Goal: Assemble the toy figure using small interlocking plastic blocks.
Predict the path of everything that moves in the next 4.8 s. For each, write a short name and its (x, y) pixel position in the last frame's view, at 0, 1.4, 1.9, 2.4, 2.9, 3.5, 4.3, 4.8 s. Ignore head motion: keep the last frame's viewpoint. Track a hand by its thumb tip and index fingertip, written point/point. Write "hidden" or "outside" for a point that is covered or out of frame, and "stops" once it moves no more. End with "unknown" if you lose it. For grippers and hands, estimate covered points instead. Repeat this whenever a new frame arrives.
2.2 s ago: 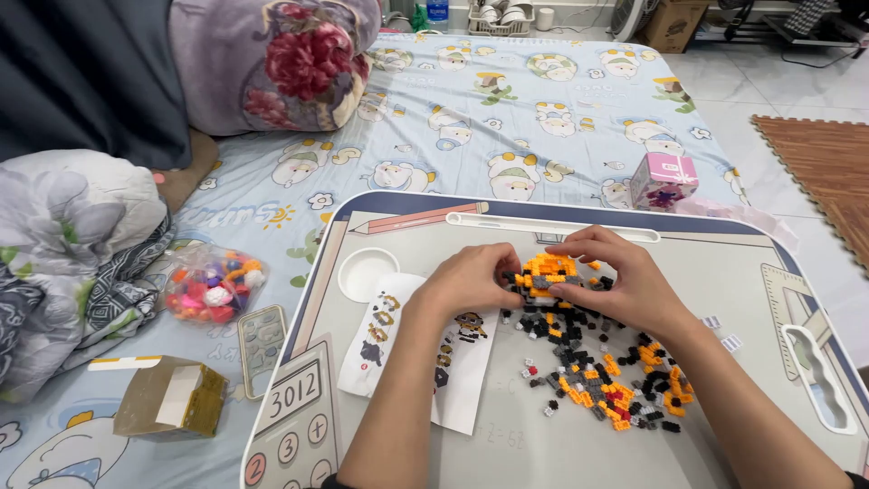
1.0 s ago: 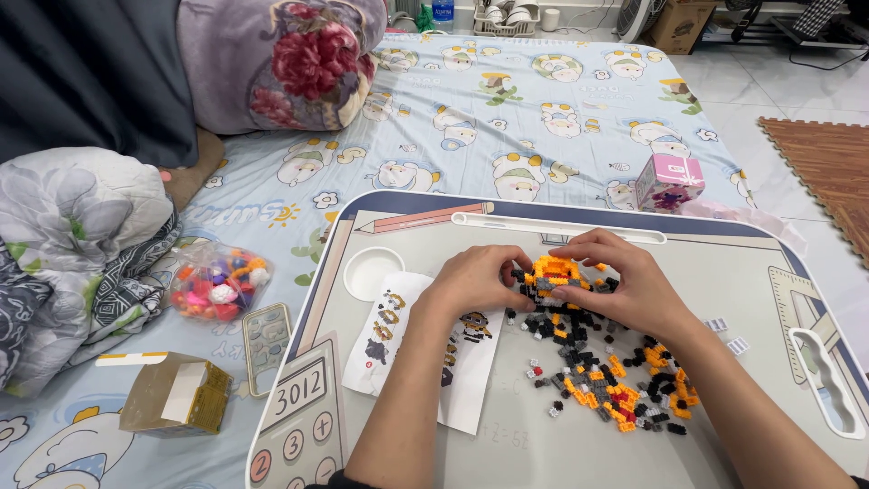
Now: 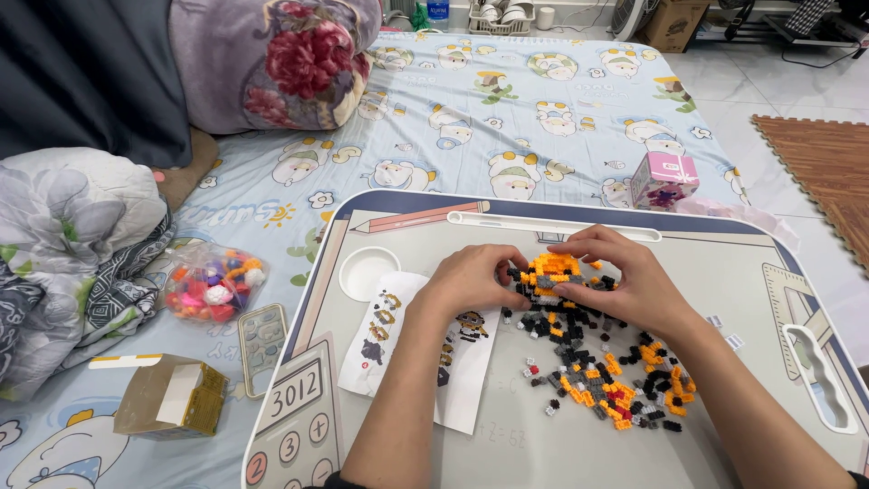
orange, black and white block figure: (547, 277) (548, 280) (554, 280) (554, 273) (559, 262) (576, 252) (586, 250) (594, 235)
left hand: (524, 311)/(528, 273) (527, 312)/(528, 275) (546, 278)/(532, 275) (551, 259)/(534, 264) (556, 270)/(544, 252) (577, 281)/(574, 243) (585, 281)/(583, 244) (584, 275)/(575, 228)
right hand: (557, 292)/(552, 249) (551, 290)/(544, 258) (551, 290)/(543, 260) (550, 291)/(551, 241) (567, 269)/(564, 244) (584, 282)/(586, 249) (593, 278)/(596, 249) (604, 278)/(618, 203)

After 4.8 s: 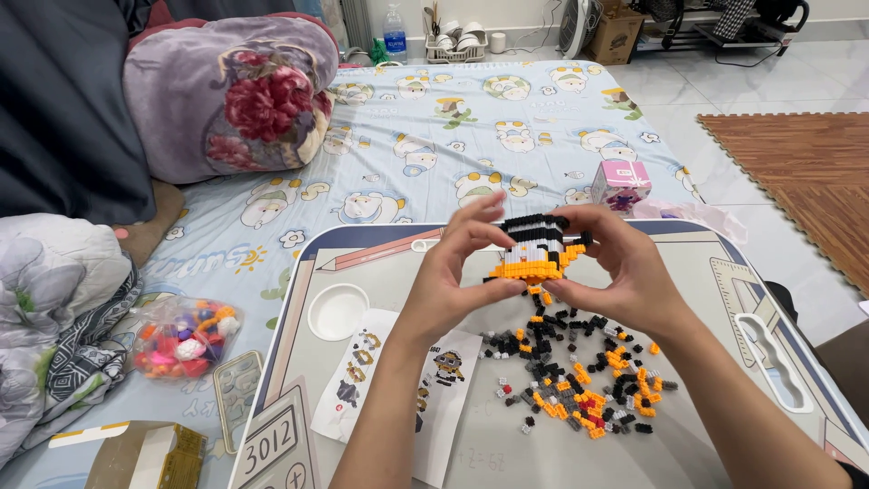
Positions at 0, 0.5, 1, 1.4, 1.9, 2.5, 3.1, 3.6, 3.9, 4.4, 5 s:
orange, black and white block figure: (534, 250) (533, 262) (531, 261) (531, 265) (536, 264) (538, 265) (547, 270) (536, 258) (536, 263) (542, 270) (520, 260)
left hand: (526, 290)/(514, 245) (532, 304)/(520, 234) (535, 303)/(523, 231) (535, 304)/(519, 238) (542, 309)/(531, 232) (538, 312)/(521, 236) (545, 317)/(534, 241) (533, 300)/(513, 231) (530, 304)/(519, 230) (536, 313)/(528, 238) (526, 300)/(511, 235)
right hand: (552, 289)/(554, 217) (537, 294)/(537, 231) (535, 296)/(538, 228) (541, 304)/(536, 228) (541, 303)/(543, 230) (546, 303)/(542, 229) (545, 304)/(557, 234) (549, 297)/(551, 215) (545, 297)/(540, 224) (549, 303)/(547, 231) (537, 302)/(536, 221)

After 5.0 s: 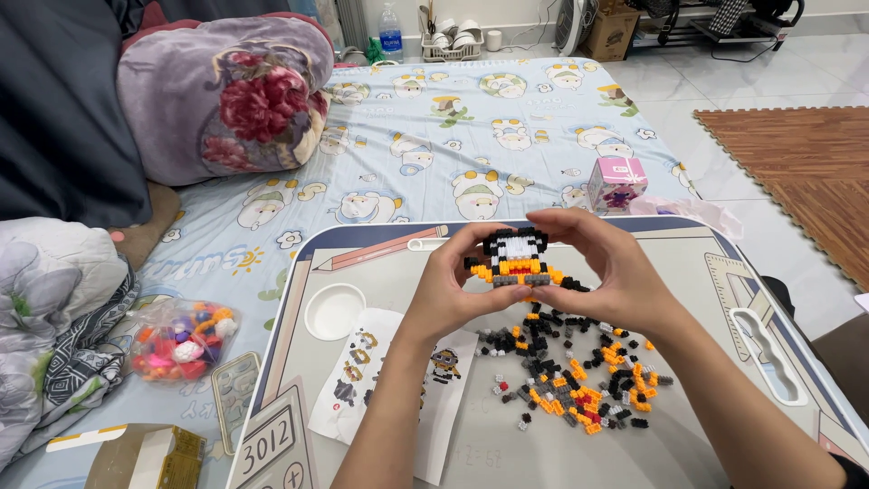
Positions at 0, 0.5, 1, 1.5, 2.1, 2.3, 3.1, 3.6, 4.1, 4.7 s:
left hand: (523, 297)/(507, 233) (511, 286)/(498, 222) (531, 302)/(518, 228) (533, 307)/(522, 234) (529, 294)/(509, 223) (523, 289)/(498, 216) (520, 289)/(495, 222) (528, 287)/(499, 220) (527, 285)/(498, 217) (530, 300)/(517, 226)
right hand: (535, 299)/(532, 218) (532, 298)/(535, 211) (536, 297)/(534, 222) (534, 295)/(539, 231) (538, 287)/(537, 216) (541, 277)/(544, 254) (539, 280)/(543, 252) (537, 268)/(534, 243) (539, 283)/(544, 211) (530, 297)/(534, 229)

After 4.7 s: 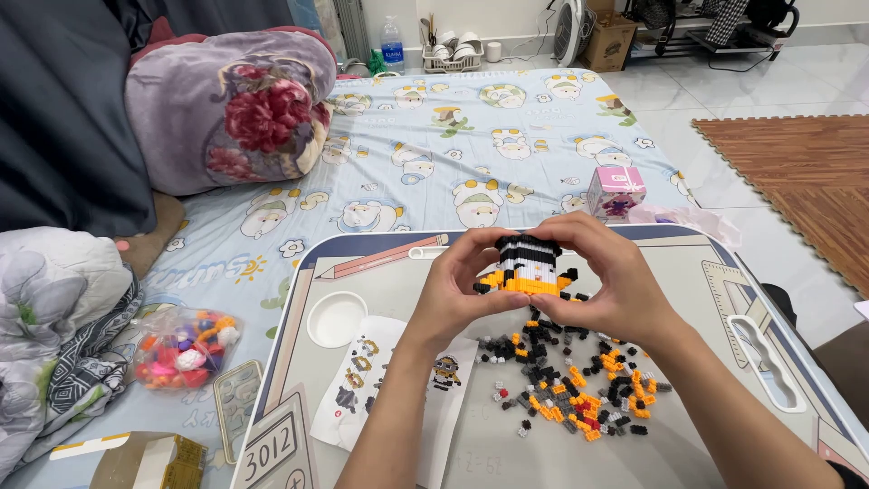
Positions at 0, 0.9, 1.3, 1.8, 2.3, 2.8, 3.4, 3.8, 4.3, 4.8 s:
orange, black and white block figure: (527, 266) (532, 268) (512, 265) (495, 269) (459, 261) (457, 265) stops
small black block: hidden hidden hidden hidden (472, 336) (472, 336) (458, 342) (439, 301) (415, 250) hidden
left hand: (529, 305)/(516, 233) (532, 305)/(517, 238) (510, 262)/(493, 241) (482, 246)/(480, 259) (446, 253)/(440, 245) (451, 319)/(447, 310) (466, 334)/(465, 328) (457, 346)/(457, 324) (421, 259)/(419, 242) (426, 257)/(423, 252)
right hand: (529, 303)/(532, 236) (537, 298)/(532, 234) (529, 284)/(522, 239) (514, 241)/(500, 253) (477, 281)/(474, 239) (497, 285)/(481, 238) (477, 277)/(462, 236) (469, 282)/(455, 237) (459, 278)/(450, 242) (457, 278)/(450, 242)

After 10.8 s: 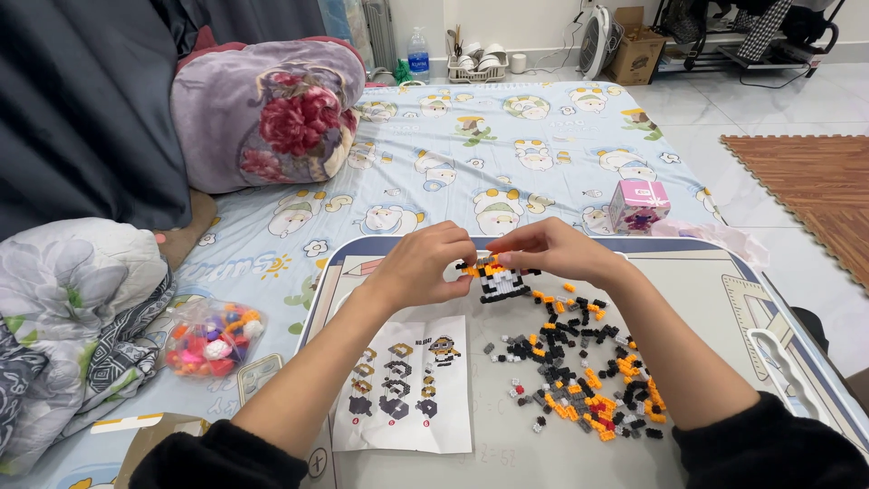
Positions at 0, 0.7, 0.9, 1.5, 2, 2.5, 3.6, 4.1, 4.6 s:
orange, black and white block figure: (497, 277) (480, 272) (479, 277) stops
left hand: (466, 278)/(466, 268) (450, 269)/(456, 261) (448, 283)/(455, 265) (470, 293)/(475, 257) (467, 289)/(474, 254) (526, 246)/(508, 230) (546, 293)/(551, 296) (512, 313)/(518, 309) (522, 329)/(524, 315)
right hand: (494, 260)/(489, 247) (489, 277)/(477, 245) (485, 280)/(477, 252) (490, 279)/(485, 254) (488, 278)/(483, 256) (522, 236)/(514, 224) (536, 301)/(522, 281) (536, 313)/(535, 306) (543, 329)/(539, 316)

